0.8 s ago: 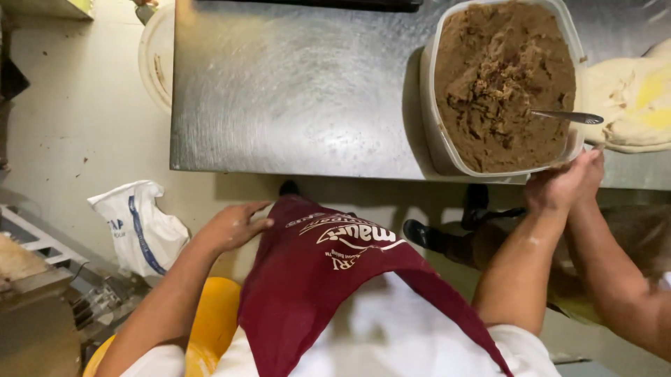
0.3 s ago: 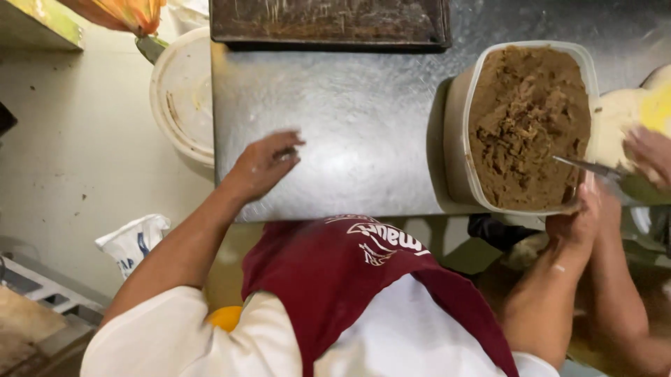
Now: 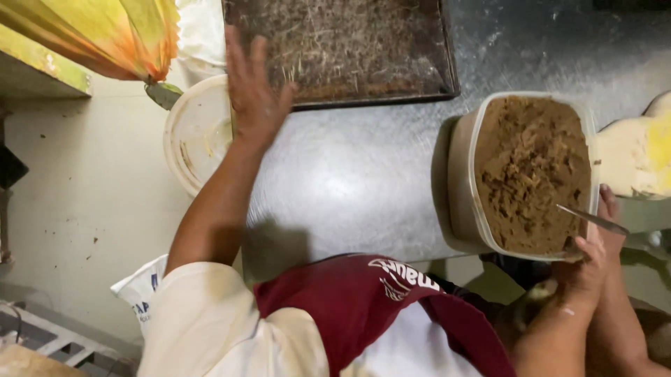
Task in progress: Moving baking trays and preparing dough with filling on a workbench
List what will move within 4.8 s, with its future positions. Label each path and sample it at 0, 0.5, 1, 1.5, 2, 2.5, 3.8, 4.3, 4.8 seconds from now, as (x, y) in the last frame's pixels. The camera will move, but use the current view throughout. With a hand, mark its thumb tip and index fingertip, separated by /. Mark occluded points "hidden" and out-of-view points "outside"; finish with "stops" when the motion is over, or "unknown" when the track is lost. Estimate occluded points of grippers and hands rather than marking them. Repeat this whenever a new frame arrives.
dark metal baking tray: (341, 44) (347, 31) (336, 37) (324, 22) (324, 22) (324, 22) hidden hidden hidden
left hand: (290, 86)/(258, 41) (255, 46)/(239, 38) (256, 49)/(246, 31) (230, 51)/(202, 36) (414, 305)/(420, 297) (364, 309)/(352, 295) (514, 349)/(504, 336) (553, 357)/(539, 341) (596, 351)/(587, 340)
right hand: (576, 231)/(606, 192) (604, 224)/(587, 210) (484, 285)/(475, 286) (416, 316)/(413, 324) (442, 340)/(438, 341) (471, 374)/(462, 369) outside outside outside

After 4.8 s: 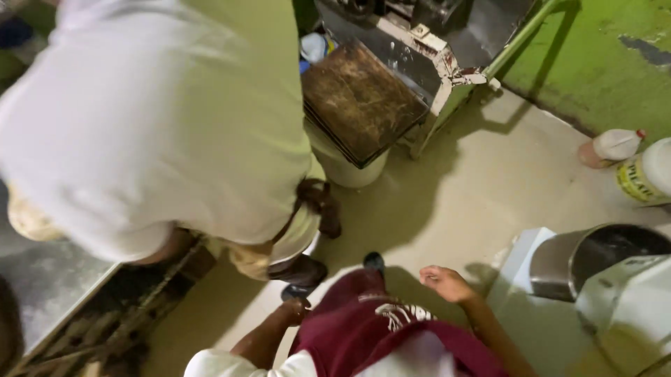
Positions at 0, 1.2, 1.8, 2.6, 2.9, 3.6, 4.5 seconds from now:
left hand: (321, 316)/(318, 309) (365, 159)/(366, 158) (375, 144)/(372, 154) (383, 141)/(377, 149) (389, 141)/(384, 152) (380, 165)/(376, 173) (281, 73)/(267, 66)
right hand: (423, 285)/(422, 280) (442, 73)/(431, 78) (422, 9)/(410, 17) (443, 6)/(431, 14) (441, 22)/(428, 29) (412, 25)/(401, 36) outside

